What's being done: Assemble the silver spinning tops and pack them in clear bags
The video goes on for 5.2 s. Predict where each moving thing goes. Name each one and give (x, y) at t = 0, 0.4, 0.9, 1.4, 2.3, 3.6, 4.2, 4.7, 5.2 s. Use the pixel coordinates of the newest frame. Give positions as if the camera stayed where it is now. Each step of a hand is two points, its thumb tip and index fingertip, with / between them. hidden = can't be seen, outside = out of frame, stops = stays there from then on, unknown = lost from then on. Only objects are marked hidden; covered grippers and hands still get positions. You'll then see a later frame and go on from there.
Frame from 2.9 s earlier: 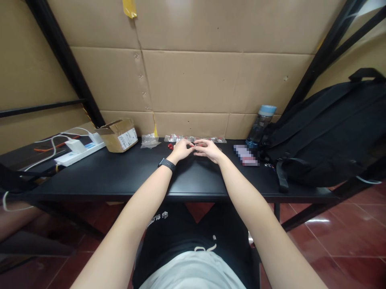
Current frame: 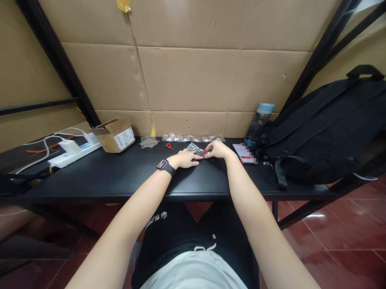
left hand: (199, 164)/(204, 158) (199, 164)/(204, 158) (198, 165)/(204, 159) (197, 166)/(202, 160) (194, 166)/(200, 160) (192, 150)/(191, 151) (192, 150)/(190, 146) (192, 152)/(196, 151) (194, 155)/(195, 155)
right hand: (206, 158)/(205, 153) (207, 157)/(203, 153) (205, 156)/(203, 153) (199, 155)/(203, 152) (197, 149)/(200, 146) (205, 150)/(205, 150) (205, 151)/(205, 149) (206, 154)/(199, 150) (207, 159)/(201, 155)

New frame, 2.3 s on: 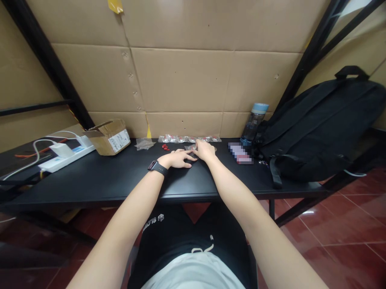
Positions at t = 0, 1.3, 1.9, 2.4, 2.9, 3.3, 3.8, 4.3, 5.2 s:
clear plastic bag: (190, 149) (193, 146) (193, 147) (195, 152) (195, 154) (194, 149) (190, 140) (190, 138) hidden
left hand: (191, 167)/(197, 161) (189, 151)/(187, 152) (188, 151)/(186, 147) (188, 153)/(193, 152) (191, 156)/(191, 155) (190, 149)/(188, 153) (178, 147)/(178, 145) (156, 141)/(157, 140) (169, 145)/(170, 145)
right hand: (193, 150)/(196, 147) (201, 150)/(201, 151) (201, 152)/(201, 150) (203, 154)/(195, 151) (204, 159)/(197, 156) (196, 154)/(198, 153) (193, 143)/(195, 142) (189, 140)/(192, 136) (212, 153)/(211, 147)

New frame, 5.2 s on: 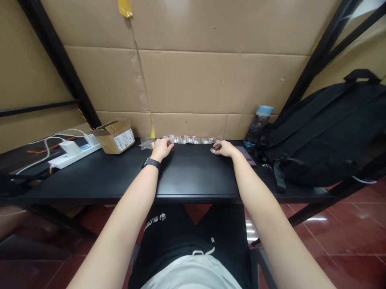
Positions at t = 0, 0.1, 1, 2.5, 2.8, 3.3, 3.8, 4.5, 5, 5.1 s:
silver spinning top disc: (213, 150) (214, 150) (211, 148) (193, 143) (194, 142) (195, 142) (195, 142) (196, 150) (196, 155) (196, 155)
red spinning top stem: hidden (176, 141) (190, 147) (194, 146) (194, 146) (196, 146) (196, 146) (197, 150) stops
left hand: (172, 145)/(173, 145) (176, 143)/(176, 143) (190, 149)/(190, 149) (194, 147)/(193, 148) (193, 147)/(193, 148) (194, 148)/(194, 149) (194, 148)/(194, 148) (197, 152)/(197, 152) unknown
right hand: (215, 154)/(214, 148) (215, 154)/(213, 148) (211, 152)/(209, 145) (196, 152)/(195, 143) (196, 152)/(194, 144) (196, 148)/(197, 149) (196, 148)/(197, 149) (198, 149)/(198, 151) stops

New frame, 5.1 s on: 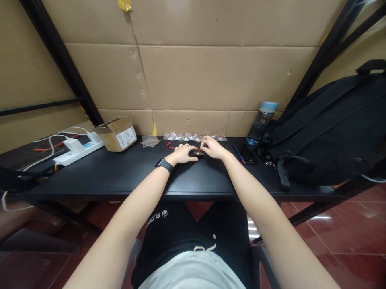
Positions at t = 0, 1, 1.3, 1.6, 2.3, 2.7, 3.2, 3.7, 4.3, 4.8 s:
silver spinning top disc: hidden (215, 148) (215, 147) (212, 139) (199, 139) (197, 139) (196, 139) (195, 140) (196, 140) (198, 148)
red spinning top stem: hidden (181, 146) (187, 146) (191, 145) (197, 141) (197, 142) (195, 142) (194, 142) (196, 143) (198, 147)
left hand: (196, 158)/(197, 150) (180, 144)/(181, 145) (186, 148)/(185, 148) (190, 146)/(191, 146) (196, 141)/(196, 141) (196, 141)/(196, 142) (194, 142)/(194, 143) (193, 142)/(194, 142) (194, 141)/(194, 140) (196, 149)/(198, 150)
right hand: (201, 148)/(201, 150) (215, 151)/(213, 147) (215, 150)/(214, 145) (209, 144)/(210, 137) (201, 142)/(203, 135) (199, 145)/(202, 136) (196, 147)/(199, 139) (195, 146)/(198, 140) (198, 143)/(198, 145) (200, 148)/(200, 149)

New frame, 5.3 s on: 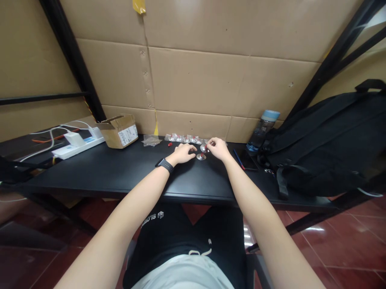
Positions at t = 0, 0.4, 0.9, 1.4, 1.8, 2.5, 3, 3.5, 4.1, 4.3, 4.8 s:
silver spinning top disc: (201, 157) (201, 157) (201, 157) (201, 157) (201, 157) (193, 159) (192, 157) (191, 157) (192, 154) (193, 153) (193, 147)
silver spinning top disc: (203, 149) (205, 152) (206, 153) (205, 153) (205, 153) (205, 156) (205, 156) (208, 156) (210, 155) (206, 152) (202, 148)
red spinning top stem: (207, 145) (208, 149) (209, 151) (208, 151) (208, 151) (207, 153) (207, 153) (209, 153) (211, 151) (207, 148) (204, 146)
clear plastic bag: (151, 140) (151, 140) (151, 140) (175, 119) (187, 141) hidden hidden hidden hidden hidden hidden
left hand: (195, 155)/(196, 152) (191, 155)/(192, 152) (170, 148)/(163, 146) (177, 140)/(179, 128) (193, 155)/(199, 150) (192, 155)/(196, 156) (190, 154)/(189, 157) (190, 153)/(190, 155) (190, 152)/(191, 153) (191, 151)/(191, 152) (191, 145)/(191, 147)
right hand: (208, 146)/(208, 147) (210, 149)/(209, 150) (211, 151)/(210, 153) (210, 151)/(209, 152) (211, 151)/(209, 153) (208, 155)/(207, 154) (206, 157)/(207, 156) (210, 156)/(210, 156) (211, 154)/(212, 155) (207, 149)/(208, 152) (205, 147)/(205, 148)

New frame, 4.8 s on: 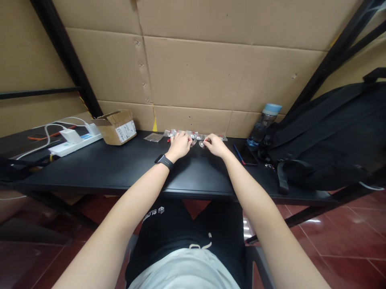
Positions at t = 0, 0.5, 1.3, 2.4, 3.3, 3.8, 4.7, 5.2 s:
silver spinning top disc: (193, 143) (195, 139) (200, 144) (207, 151) (199, 151) hidden hidden hidden
silver spinning top disc: (201, 144) (199, 139) (202, 143) (209, 148) (203, 149) hidden hidden hidden
clear plastic bag: hidden hidden (188, 143) (195, 146) (195, 146) (193, 145) (198, 145) (198, 151)
left hand: (190, 141)/(190, 143) (196, 140)/(196, 144) (184, 147)/(186, 143) (198, 162)/(204, 157) (196, 164)/(203, 158) (195, 163)/(204, 158) (198, 159)/(201, 159) (185, 149)/(191, 146)
right hand: (205, 142)/(204, 144) (199, 139)/(200, 140) (199, 149)/(196, 141) (205, 156)/(208, 151) (203, 153)/(204, 146) (200, 148)/(202, 145) (198, 149)/(199, 141) (208, 153)/(204, 147)

